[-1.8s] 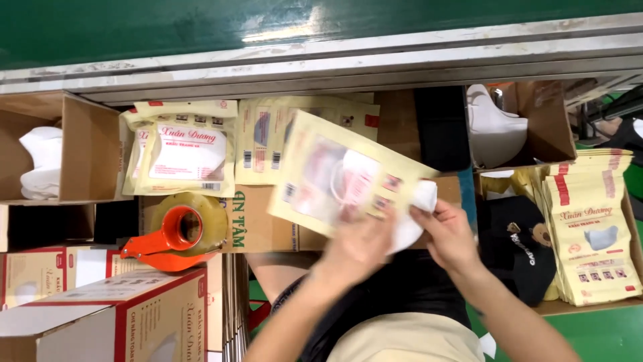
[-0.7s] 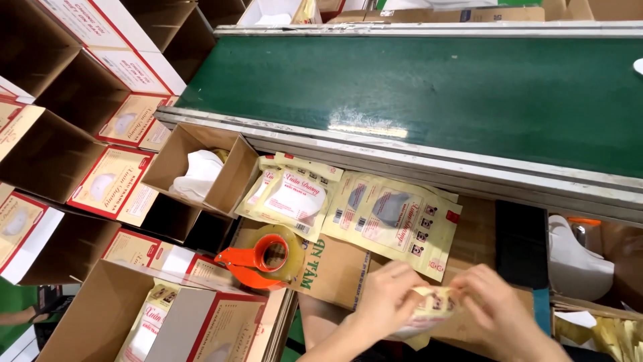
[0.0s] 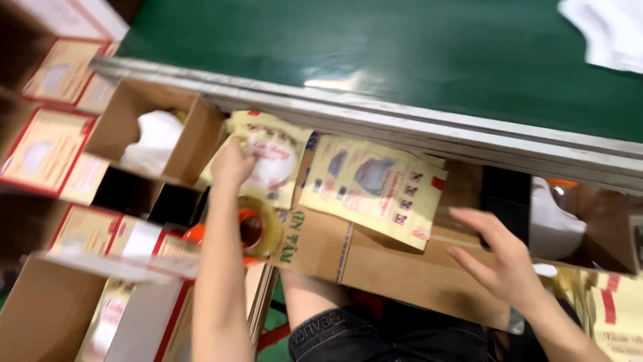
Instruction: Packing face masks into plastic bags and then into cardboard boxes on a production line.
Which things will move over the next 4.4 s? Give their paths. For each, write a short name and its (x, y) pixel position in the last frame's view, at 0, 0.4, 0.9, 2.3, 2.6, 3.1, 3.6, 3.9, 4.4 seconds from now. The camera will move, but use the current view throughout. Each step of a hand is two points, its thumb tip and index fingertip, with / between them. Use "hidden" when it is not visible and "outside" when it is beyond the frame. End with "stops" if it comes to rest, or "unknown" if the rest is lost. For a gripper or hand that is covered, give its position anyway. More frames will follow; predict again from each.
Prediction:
yellow plastic mask bag: (269, 159) (292, 163) (288, 174) stops
yellow plastic mask bag: (387, 189) (387, 189) (387, 189) (387, 189) (387, 189) (385, 197) (399, 212) (396, 212) (445, 266)
stack of white face masks: (269, 164) (295, 166) (288, 177) stops
stack of white face masks: (608, 30) outside (462, 138) (422, 255) (514, 268) (513, 281) (500, 287) (458, 302) (432, 269)
left hand: (260, 157)/(243, 143) (294, 166)/(268, 127) (389, 207)/(361, 152) (424, 270)/(418, 249) (410, 255)/(401, 231) (418, 216)/(406, 195) (413, 228)/(410, 213) (409, 268)/(413, 252) (476, 343)/(484, 315)
right hand: (450, 242)/(458, 203) (530, 71)/(613, 4) (493, 165)/(488, 131) (438, 269)/(451, 237) (524, 305)/(528, 299) (532, 308)/(543, 284) (524, 309)/(528, 276) (472, 307)/(470, 279) (461, 301)/(455, 284)

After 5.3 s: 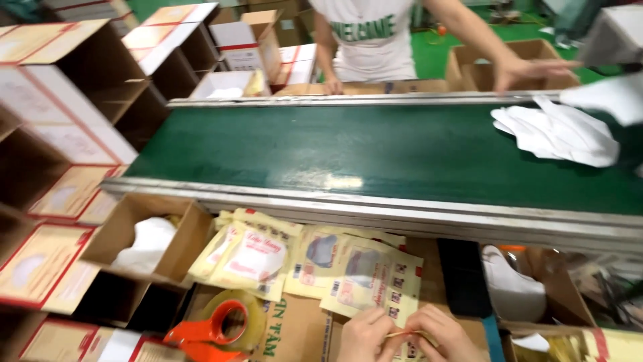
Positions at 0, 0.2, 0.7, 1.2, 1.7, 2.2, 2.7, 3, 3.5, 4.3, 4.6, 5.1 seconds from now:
yellow plastic mask bag: (256, 255) (256, 255) (256, 255) (256, 255) (250, 234) outside hidden hidden hidden hidden hidden hidden
yellow plastic mask bag: (404, 347) (408, 338) (274, 264) (254, 269) (255, 249) outside outside outside outside outside outside hidden
stack of white face masks: (400, 349) (400, 354) (279, 270) (268, 269) (191, 332) outside outside outside outside outside hidden hidden
left hand: (404, 335)/(390, 333) (396, 326)/(385, 322) (274, 272)/(255, 248) (259, 231)/(225, 228) (280, 250)/(253, 218) outside outside outside outside outside outside outside
right hand: (416, 339)/(413, 329) (439, 326)/(435, 317) (330, 312)/(327, 278) (270, 296)/(279, 263) (282, 292)/(280, 259) (348, 258)/(342, 240) (265, 285)/(241, 265) outside outside outside outside outside/(143, 342)

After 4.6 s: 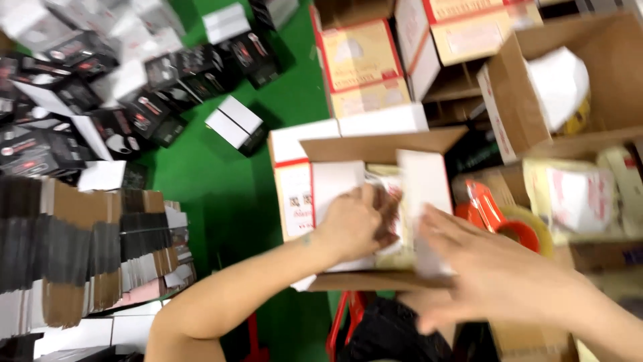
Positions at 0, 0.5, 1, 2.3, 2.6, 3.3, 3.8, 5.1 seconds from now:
red and cream cardboard mask box: (380, 213) (374, 196) (362, 196) (396, 202) (380, 189) (352, 199) (326, 198) (293, 54)
orange tape dispenser: (502, 223) (502, 223) (474, 207) (417, 194) (402, 190) (528, 201) (506, 190) (497, 256)
left hand: (393, 242)/(396, 195) (346, 224)/(349, 180) (319, 222)/(323, 199) (314, 202)/(319, 204) (316, 231)/(284, 166) (279, 207)/(260, 179) (251, 199)/(259, 193) (303, 166)/(301, 155)
right hand: (434, 310)/(432, 217) (445, 217)/(466, 200) (447, 230)/(467, 218) (396, 198)/(441, 191) (373, 204)/(418, 181) (433, 208)/(475, 195) (435, 223)/(476, 198) (498, 319)/(505, 288)

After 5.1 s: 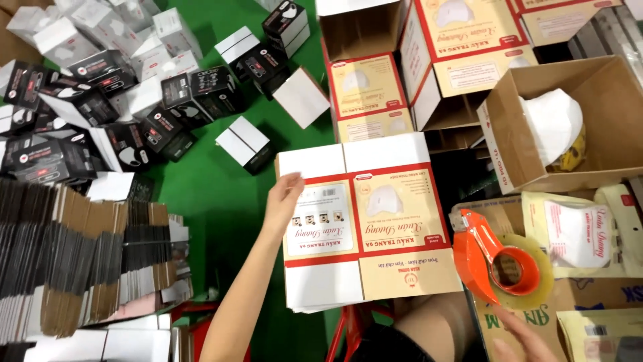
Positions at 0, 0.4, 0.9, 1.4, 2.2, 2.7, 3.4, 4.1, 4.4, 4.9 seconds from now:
red and cream cardboard mask box: (464, 50) (426, 45) (442, 32) (334, 6) (290, 197) (419, 297) stops
left hand: (301, 184)/(299, 175) (404, 131)/(380, 106) (405, 114)/(394, 100) (309, 70)/(321, 79) (195, 204)/(197, 205) (407, 335)/(429, 319) outside outside outside outside
right hand: (488, 337)/(492, 306) (365, 300)/(375, 260) (369, 303)/(384, 260) (393, 324)/(404, 287) outside outside outside outside outside outside

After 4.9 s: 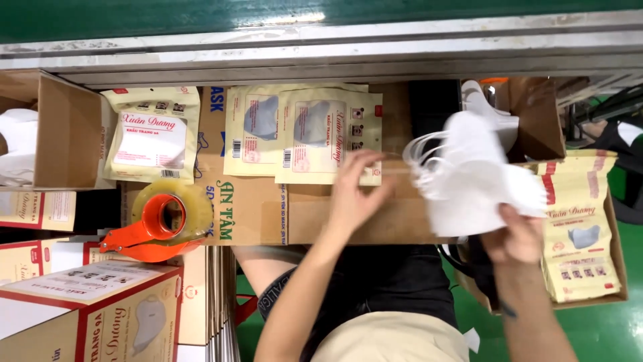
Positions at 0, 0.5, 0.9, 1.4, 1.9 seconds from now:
yellow plastic mask bag: (330, 136) (332, 141) (309, 186) (380, 207) (383, 233)
stack of white face masks: (474, 179) (466, 184) (397, 243) (374, 216) hidden
left hand: (389, 181)/(380, 159) (370, 156)/(361, 150) (344, 216)/(344, 200) (413, 271)/(416, 245) (384, 230)/(382, 212)
right hand: (489, 206)/(488, 177) (493, 216)/(491, 187) (426, 231)/(415, 208) (421, 223)/(409, 211) (403, 232)/(408, 196)

